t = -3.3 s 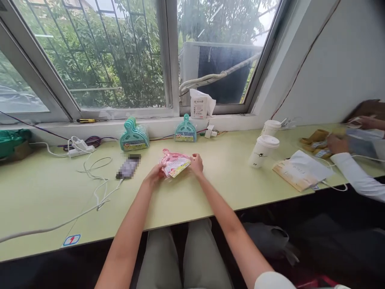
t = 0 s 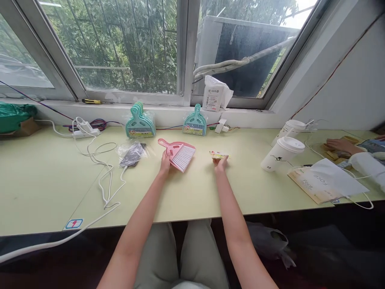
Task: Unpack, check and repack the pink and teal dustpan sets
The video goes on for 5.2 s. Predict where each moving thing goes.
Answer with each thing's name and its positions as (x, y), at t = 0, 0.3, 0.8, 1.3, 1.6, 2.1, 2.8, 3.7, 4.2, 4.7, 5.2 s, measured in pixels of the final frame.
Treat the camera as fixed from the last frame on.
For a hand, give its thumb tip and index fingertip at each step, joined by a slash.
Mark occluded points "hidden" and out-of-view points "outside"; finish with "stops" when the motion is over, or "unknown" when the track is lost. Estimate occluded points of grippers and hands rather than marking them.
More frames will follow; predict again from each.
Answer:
pink dustpan: (180, 155) (184, 156) (195, 165) (194, 156) (198, 160) (176, 157) (179, 159) (189, 161) (189, 161) (191, 167) (186, 156)
pink hand brush: (179, 155) (183, 157) (190, 163) (193, 160) (191, 162) (205, 160) (207, 163) (189, 162) (189, 162) (190, 168) (186, 158)
colorful label card: (218, 155) (231, 157) stops
left hand: (170, 150)/(170, 149) (175, 152)/(175, 150) (185, 154)/(188, 151) (187, 156)/(190, 148) (188, 160)/(188, 144) (164, 153)/(164, 150) (166, 156)/(166, 158) (174, 162)/(180, 162) (176, 158)/(179, 161) (179, 167)/(182, 166) (184, 156)/(179, 151)
right hand: (226, 154)/(217, 153) (204, 151)/(200, 152) (197, 153)/(194, 157) (202, 150)/(198, 155) (200, 150)/(195, 154) (209, 149)/(207, 151) (205, 157)/(207, 154) (184, 160)/(184, 161) (184, 159)/(184, 159) (184, 163)/(184, 163) (204, 148)/(203, 146)

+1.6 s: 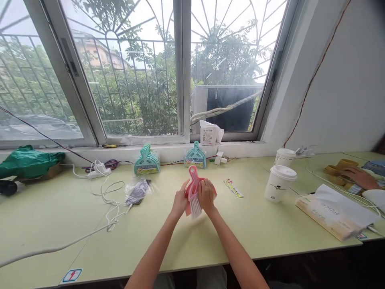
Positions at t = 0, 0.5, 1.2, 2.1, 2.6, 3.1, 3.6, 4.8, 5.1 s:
pink dustpan: (200, 193) (180, 191) (184, 193) (193, 195) (193, 195) (195, 201) (190, 190) (185, 188) (184, 185)
pink hand brush: (194, 195) (208, 193) (212, 196) (193, 196) (193, 195) (194, 202) (190, 191) (185, 189) (183, 185)
colorful label card: (233, 189) (233, 189) (233, 189) (233, 189) (233, 189) (233, 189) (233, 189) (203, 181) (188, 191)
left hand: (191, 193)/(190, 178) (169, 188)/(170, 185) (171, 190)/(171, 193) (179, 196)/(184, 197) (180, 192)/(184, 195) (183, 202)/(186, 201) (187, 190)/(183, 185) (181, 187)/(178, 184) (184, 189)/(178, 181)
right hand: (201, 183)/(197, 187) (211, 181)/(210, 184) (208, 189)/(210, 187) (188, 194)/(188, 195) (188, 193)/(189, 193) (188, 197)/(188, 198) (206, 180)/(205, 179) (203, 181)/(203, 177) (185, 193)/(185, 184)

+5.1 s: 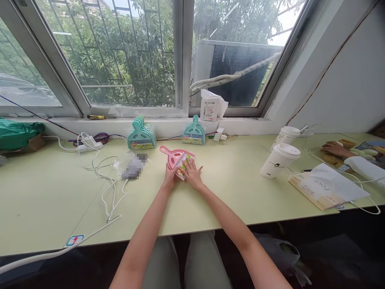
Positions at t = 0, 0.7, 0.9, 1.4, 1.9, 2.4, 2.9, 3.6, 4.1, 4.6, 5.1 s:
pink dustpan: (180, 161) (184, 161) (190, 159) (190, 159) (187, 166) (182, 171) (180, 168) (188, 157) (191, 155) (194, 154) (194, 153)
pink hand brush: (179, 161) (184, 162) (189, 159) (190, 159) (186, 167) (182, 171) (180, 167) (186, 157) (190, 155) (193, 154) (194, 153)
colorful label card: (185, 167) (189, 165) (194, 163) (194, 162) (192, 167) (187, 171) (185, 169) (190, 164) (193, 161) (196, 162) (197, 161)
clear plastic bag: (130, 165) (130, 165) (130, 165) (163, 164) (157, 163) (160, 161) (165, 159) (183, 155) (187, 155) (192, 153) (193, 153)
right hand: (182, 170)/(182, 160) (190, 166)/(192, 162) (194, 164)/(197, 160) (196, 162)/(199, 159) (194, 166)/(195, 161) (190, 169)/(190, 164) (187, 169)/(190, 165) (191, 164)/(194, 161) (195, 162)/(198, 160) (197, 161)/(200, 159) (197, 161)/(201, 158)

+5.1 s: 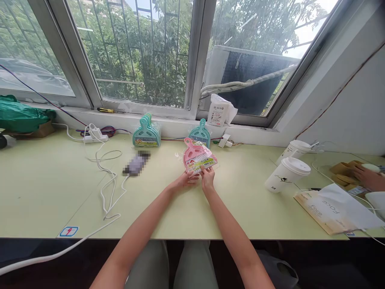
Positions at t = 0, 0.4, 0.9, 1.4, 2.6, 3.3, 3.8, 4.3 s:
pink dustpan: (199, 157) (192, 158) (196, 161) (190, 158) (193, 158) (181, 160) (188, 165) (192, 157)
pink hand brush: (198, 157) (191, 158) (196, 161) (189, 158) (193, 158) (180, 160) (188, 165) (192, 157)
colorful label card: (200, 165) (195, 165) (197, 169) (192, 167) (195, 166) (184, 166) (188, 173) (191, 165)
clear plastic bag: (197, 157) (192, 159) (196, 163) (190, 160) (193, 159) (181, 163) (188, 167) (192, 159)
left hand: (192, 169)/(196, 168) (190, 169)/(187, 160) (192, 172)/(190, 159) (185, 167)/(183, 157) (186, 164)/(188, 157) (176, 167)/(178, 162) (184, 173)/(185, 166) (180, 168)/(178, 157)
right hand: (201, 165)/(205, 163) (197, 166)/(200, 164) (208, 162)/(205, 166) (194, 169)/(199, 162) (197, 168)/(201, 162) (195, 173)/(197, 161) (198, 170)/(197, 168) (198, 167)/(204, 163)

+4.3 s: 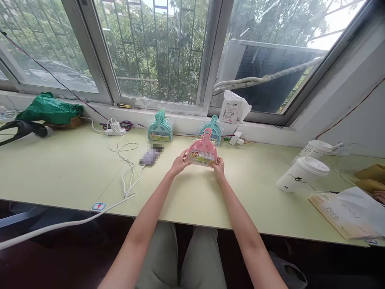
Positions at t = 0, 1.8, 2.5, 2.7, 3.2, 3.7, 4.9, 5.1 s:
pink dustpan: (203, 151) (159, 130) stops
pink hand brush: (203, 151) (159, 130) stops
colorful label card: (202, 159) (158, 139) stops
clear plastic bag: (203, 153) (159, 132) stops
teal dustpan: (211, 131) (211, 131) (211, 131) (209, 134) (199, 153) (199, 160) stops
teal hand brush: (211, 131) (211, 131) (211, 131) (209, 134) (199, 153) (199, 160) stops
colorful label card: (209, 140) (209, 140) (209, 140) (207, 142) (200, 162) (199, 169) (204, 164) (204, 166)
clear plastic bag: (212, 132) (212, 132) (212, 132) (208, 136) (199, 154) (199, 162) (197, 158) (196, 159)
right hand: (209, 161)/(214, 158) (168, 140)/(169, 129) (219, 139)/(219, 138) (221, 140)/(219, 138) (215, 154)/(212, 155) (210, 160)/(211, 156) (208, 161)/(210, 159) (207, 162)/(209, 159)

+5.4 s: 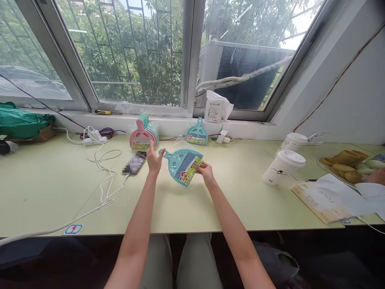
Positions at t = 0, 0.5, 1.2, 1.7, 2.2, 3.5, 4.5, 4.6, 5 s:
teal dustpan: (183, 165) (193, 161) (189, 163) (183, 165) (197, 169) (179, 167) (198, 172) stops
teal hand brush: (183, 165) (192, 161) (188, 165) (183, 166) (193, 171) (211, 180) (198, 173) stops
colorful label card: (191, 170) (198, 167) (222, 158) (239, 171) stops
clear plastic bag: (173, 159) (138, 141) (127, 160) stops
left hand: (167, 149)/(163, 144) (131, 140)/(124, 136) (183, 162)/(182, 161) (175, 160)/(176, 158) (187, 165)/(190, 158) (168, 160)/(165, 161) (182, 170)/(188, 172) (183, 170)/(188, 172) (185, 165)/(186, 157)
right hand: (193, 165)/(194, 162) (199, 164)/(202, 162) (222, 159)/(214, 164) (226, 162)/(220, 161) (200, 161)/(197, 165) (206, 171)/(208, 170) (190, 171)/(190, 170) (190, 171)/(190, 171) (194, 165)/(196, 165)

